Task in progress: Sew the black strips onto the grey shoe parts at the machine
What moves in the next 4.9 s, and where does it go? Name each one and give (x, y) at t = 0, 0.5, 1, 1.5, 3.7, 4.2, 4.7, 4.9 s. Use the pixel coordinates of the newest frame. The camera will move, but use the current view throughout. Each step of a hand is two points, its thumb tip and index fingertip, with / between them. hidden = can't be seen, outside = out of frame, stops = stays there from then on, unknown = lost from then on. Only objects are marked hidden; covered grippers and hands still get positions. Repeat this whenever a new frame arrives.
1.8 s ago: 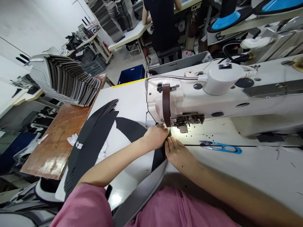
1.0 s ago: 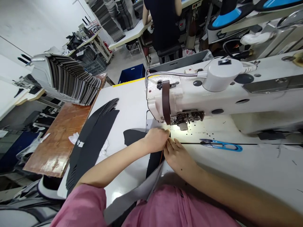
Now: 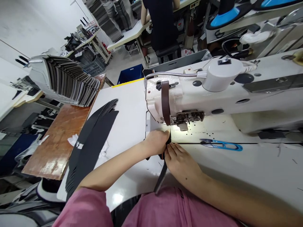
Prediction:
black and grey shoe part with orange piping: (165, 163) (169, 157) (166, 143) (142, 79) hidden hidden hidden hidden
black and grey shoe part with orange piping: hidden hidden hidden hidden (120, 146) (129, 151) (135, 152) (129, 158)
curved black strip with grey backing: hidden hidden hidden hidden hidden (88, 139) (86, 140) (69, 147)
left hand: (163, 142)/(167, 134) (164, 143)/(168, 135) (163, 137)/(167, 135) (164, 129)/(164, 132) unknown
right hand: (171, 153)/(166, 147) (172, 150)/(167, 146) (170, 147)/(166, 140) (166, 144)/(163, 136) (128, 159)/(120, 145) (135, 122)/(130, 121) (132, 122)/(120, 116) (127, 127)/(119, 123)

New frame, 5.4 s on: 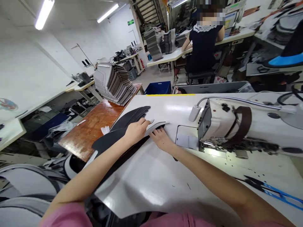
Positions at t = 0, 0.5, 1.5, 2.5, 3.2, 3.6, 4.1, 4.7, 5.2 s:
black and grey shoe part with orange piping: (130, 153) (131, 165) (148, 176) (185, 210) (188, 209) (187, 210) (189, 205) (191, 191) (189, 186)
curved black strip with grey backing: (116, 137) (111, 149) (121, 148) (160, 141) (167, 138) (167, 136) (168, 137) (168, 142) (169, 147)
left hand: (146, 126)/(149, 123) (128, 120)/(131, 117) (149, 134)/(150, 130) (189, 155)/(195, 151) (200, 152)/(202, 151) (196, 151)/(198, 151) (195, 153)/(200, 152) (201, 158)/(202, 153) (198, 163)/(203, 155)
right hand: (155, 136)/(151, 135) (137, 138)/(135, 136) (164, 143)/(163, 144) (198, 177)/(194, 175) (210, 172)/(204, 169) (209, 172)/(205, 171) (208, 168)/(205, 166) (203, 173)/(200, 163) (203, 171)/(198, 166)

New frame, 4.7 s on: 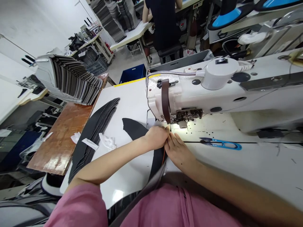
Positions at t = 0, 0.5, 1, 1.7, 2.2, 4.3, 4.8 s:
black and grey shoe part with orange piping: (159, 165) (157, 162) (162, 159) (168, 161) (165, 151) hidden hidden
curved black strip with grey backing: (136, 130) (137, 134) (138, 137) hidden hidden hidden hidden
left hand: (165, 135)/(167, 130) (163, 140)/(168, 132) (162, 142)/(168, 132) (162, 149)/(169, 139) (163, 141)/(167, 137) unknown
right hand: (168, 147)/(165, 139) (167, 145)/(165, 142) (170, 160)/(167, 152) (171, 156)/(167, 150) (170, 149)/(167, 144) unknown

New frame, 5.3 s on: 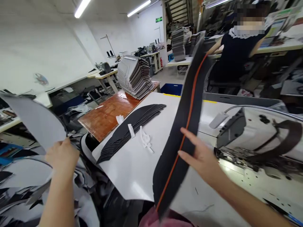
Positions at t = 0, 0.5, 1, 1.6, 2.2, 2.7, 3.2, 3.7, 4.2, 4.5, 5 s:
black and grey shoe part with orange piping: (185, 136) (164, 157) (157, 164) (201, 207) (208, 212) (215, 215) (215, 214) (204, 199) (193, 198) (193, 194) (198, 192)
curved black strip with grey backing: (125, 126) (129, 119) (139, 131) (174, 142) (175, 148) (174, 163) (177, 171) (180, 176) (185, 185) (188, 185) (185, 186)
left hand: (73, 143)/(73, 134) (147, 107)/(142, 106) (150, 110)/(149, 108) (202, 158)/(205, 157) (209, 159)/(214, 160) (215, 160)/(214, 161) (212, 162)/(214, 164) (215, 161)/(213, 163) (202, 172)/(216, 163) (202, 179)/(215, 165) (207, 177)/(220, 164)
right hand: (182, 149)/(183, 133) (181, 143)/(175, 139) (183, 141)/(181, 142) (208, 175)/(203, 173) (210, 178)/(205, 176) (218, 178)/(212, 177) (218, 178)/(213, 177) (218, 172)/(213, 166) (210, 185)/(208, 170) (208, 191)/(205, 182) (212, 190)/(208, 177)

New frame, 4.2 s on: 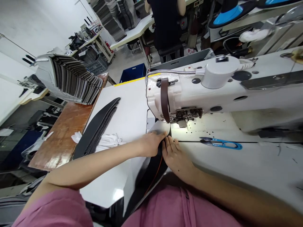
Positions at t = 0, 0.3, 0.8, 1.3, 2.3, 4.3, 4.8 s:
black and grey shoe part with orange piping: (154, 172) (153, 169) (157, 164) (161, 159) (167, 156) hidden hidden
curved black strip with grey backing: (135, 172) (138, 170) (136, 172) (139, 161) hidden hidden hidden
left hand: (155, 147)/(166, 132) (156, 152)/(166, 134) (160, 148)/(169, 131) (159, 148)/(169, 131) (163, 144)/(170, 133) unknown
right hand: (166, 152)/(163, 141) (164, 158)/(163, 152) (167, 155)/(164, 147) (168, 152)/(165, 143) (169, 149)/(165, 141) unknown

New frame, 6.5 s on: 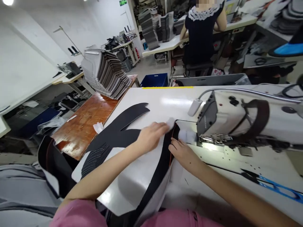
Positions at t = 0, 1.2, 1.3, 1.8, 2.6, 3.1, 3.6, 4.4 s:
black and grey shoe part with orange piping: (161, 173) (182, 187) (184, 188) (189, 188) (190, 186) (186, 184) (186, 181) (192, 178)
curved black strip with grey backing: (128, 138) (152, 129) (153, 130) (157, 128) (158, 133) (161, 136) (164, 141) (164, 146)
left hand: (158, 131)/(166, 127) (186, 148)/(196, 147) (187, 147)/(197, 147) (193, 146)/(201, 148) (193, 148)/(198, 147) (199, 151)/(198, 149) (199, 154)/(198, 152) (198, 154)/(199, 152)
right hand: (176, 148)/(171, 149) (197, 163)/(191, 162) (198, 163)/(192, 162) (206, 163)/(197, 161) (203, 161)/(199, 160) (199, 170)/(196, 159) (201, 164)/(196, 156) (200, 169)/(196, 161)

